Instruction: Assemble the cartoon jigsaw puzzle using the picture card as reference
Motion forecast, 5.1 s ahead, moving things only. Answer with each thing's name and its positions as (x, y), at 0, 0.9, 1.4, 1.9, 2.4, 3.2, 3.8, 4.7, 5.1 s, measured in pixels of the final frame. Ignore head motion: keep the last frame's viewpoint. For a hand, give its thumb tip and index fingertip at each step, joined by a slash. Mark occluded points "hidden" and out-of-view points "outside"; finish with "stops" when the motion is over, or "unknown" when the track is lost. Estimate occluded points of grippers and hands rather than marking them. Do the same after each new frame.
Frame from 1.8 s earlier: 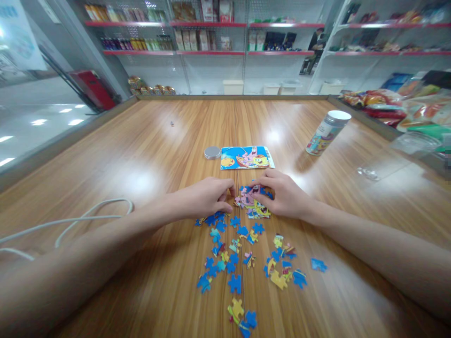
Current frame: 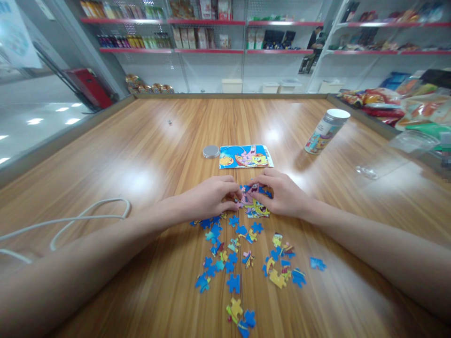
pink and blue puzzle piece: (239, 204) (237, 203) (239, 201) (242, 199) (238, 196) (243, 194) stops
left hand: (238, 207)/(240, 201) (237, 198)/(237, 198) (239, 211)/(235, 204) (240, 198)/(235, 198) (238, 192)/(240, 193) (244, 213)/(245, 209) (244, 217)/(242, 212) (247, 221)/(247, 207) (232, 204)/(247, 209)
right hand: (254, 194)/(249, 187) (256, 193)/(248, 188) (252, 211)/(244, 211) (257, 197)/(249, 198) (257, 196)/(249, 197) (256, 197)/(249, 199) (255, 202)/(245, 198) stops

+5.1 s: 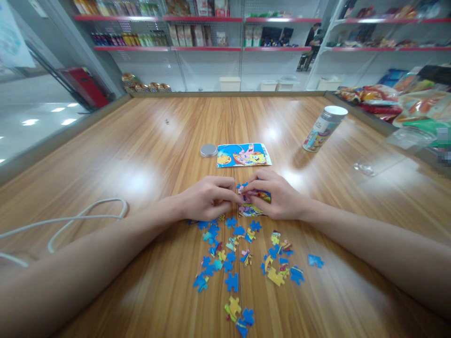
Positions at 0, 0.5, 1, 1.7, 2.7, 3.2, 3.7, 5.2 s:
pink puzzle piece: hidden hidden hidden (224, 205) (226, 199) (229, 200) (234, 194) (238, 204)
left hand: (230, 203)/(245, 207) (225, 198)/(249, 197) (215, 179)/(229, 177) (223, 206)/(227, 205) (227, 200)/(225, 200) (229, 203)/(232, 202) (235, 193)/(234, 193) (239, 207)/(242, 208)
right hand: (252, 198)/(244, 195) (272, 172)/(267, 173) (252, 193)/(250, 185) stops

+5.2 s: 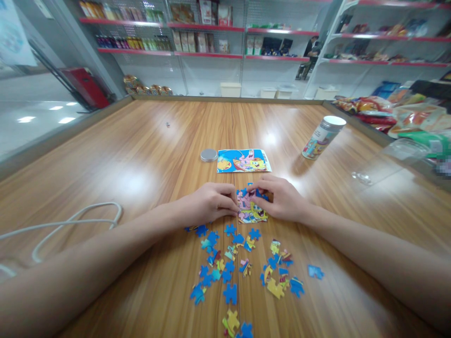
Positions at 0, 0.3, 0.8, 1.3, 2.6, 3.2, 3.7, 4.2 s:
left hand: (238, 213)/(242, 215) (235, 215)/(239, 217) (233, 216)/(235, 219) (235, 215)/(240, 220) (225, 204)/(237, 214) (227, 206)/(243, 214) (226, 203)/(240, 212) (212, 176)/(219, 179)
right hand: (254, 198)/(249, 192) (254, 198)/(248, 193) (254, 197)/(249, 193) (254, 198)/(249, 193) (254, 198)/(249, 192) (254, 198)/(248, 192) (250, 227)/(244, 232) (268, 179)/(256, 175)

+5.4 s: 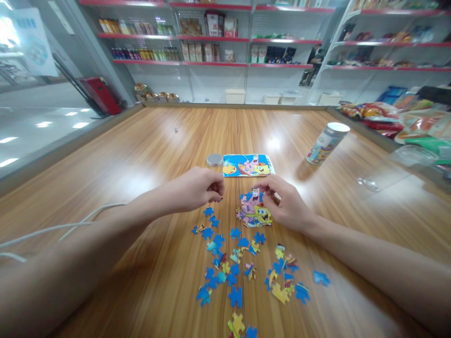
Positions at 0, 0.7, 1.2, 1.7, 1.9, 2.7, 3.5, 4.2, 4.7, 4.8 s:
red and cream puzzle piece: (221, 198) (231, 207) (232, 211) (235, 215) (235, 217) (235, 217) hidden hidden hidden hidden
yellow patterned puzzle piece: (280, 252) (280, 252) (280, 252) (280, 252) (280, 252) (280, 252) (279, 251) (284, 234) (278, 210) (274, 200)
left hand: (217, 198)/(219, 200) (234, 199)/(237, 201) (230, 211)/(229, 209) (232, 213)/(231, 213) (233, 218)/(231, 216) (232, 215)/(234, 220) (237, 219)/(258, 208) stops
right hand: (266, 197)/(254, 190) (264, 199)/(254, 197) (264, 198)/(254, 199) (251, 221)/(240, 215) (250, 219)/(241, 216) (249, 218)/(243, 216) (284, 250)/(275, 243) (289, 235)/(286, 231) (280, 216)/(292, 211) (275, 198)/(289, 204)

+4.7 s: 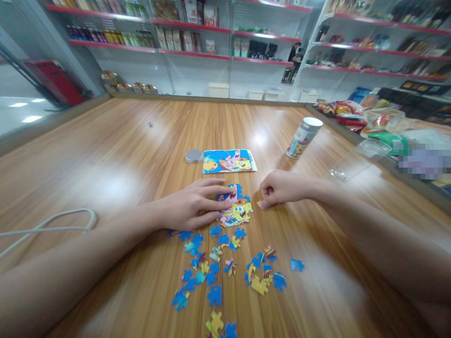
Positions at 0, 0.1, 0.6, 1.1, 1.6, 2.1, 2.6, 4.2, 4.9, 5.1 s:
yellow patterned puzzle piece: (259, 204) (255, 194) (252, 195) (247, 191) (248, 189) (248, 195) (246, 201) (242, 197) stops
red, yellow and blue striped puzzle piece: (269, 251) (269, 251) (269, 251) (269, 251) (269, 251) (269, 251) (269, 251) (269, 251) (264, 246) (262, 243)
right hand: (261, 210)/(273, 204) (256, 193)/(270, 198) (255, 200)/(252, 194) (248, 195)/(252, 191) (245, 186)/(252, 189) (245, 192)/(248, 192) (245, 202)/(244, 199) (272, 233)/(278, 240) (270, 253)/(269, 242) (270, 252)/(267, 243)

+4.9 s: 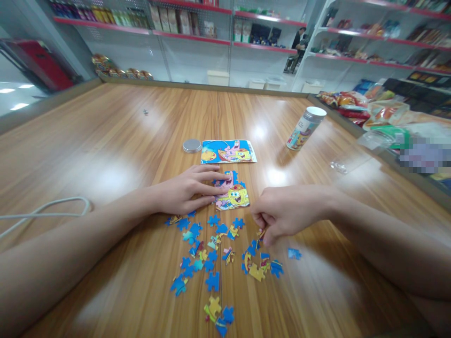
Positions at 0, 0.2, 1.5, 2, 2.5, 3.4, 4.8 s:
red, yellow and blue striped puzzle piece: (262, 235) (260, 232) (256, 218) (238, 186) (228, 195) (222, 189) (222, 193)
left hand: (213, 199)/(232, 193) (213, 199)/(232, 193) (214, 199)/(232, 193) (211, 187)/(227, 180) (213, 186)/(227, 187) (215, 207)/(219, 199) (221, 205)/(222, 197)
right hand: (267, 242)/(267, 231) (268, 241)/(265, 233) (262, 223)/(253, 217) (241, 185)/(243, 185) (232, 197)/(228, 194) (239, 197)/(226, 195) (237, 201)/(229, 198)

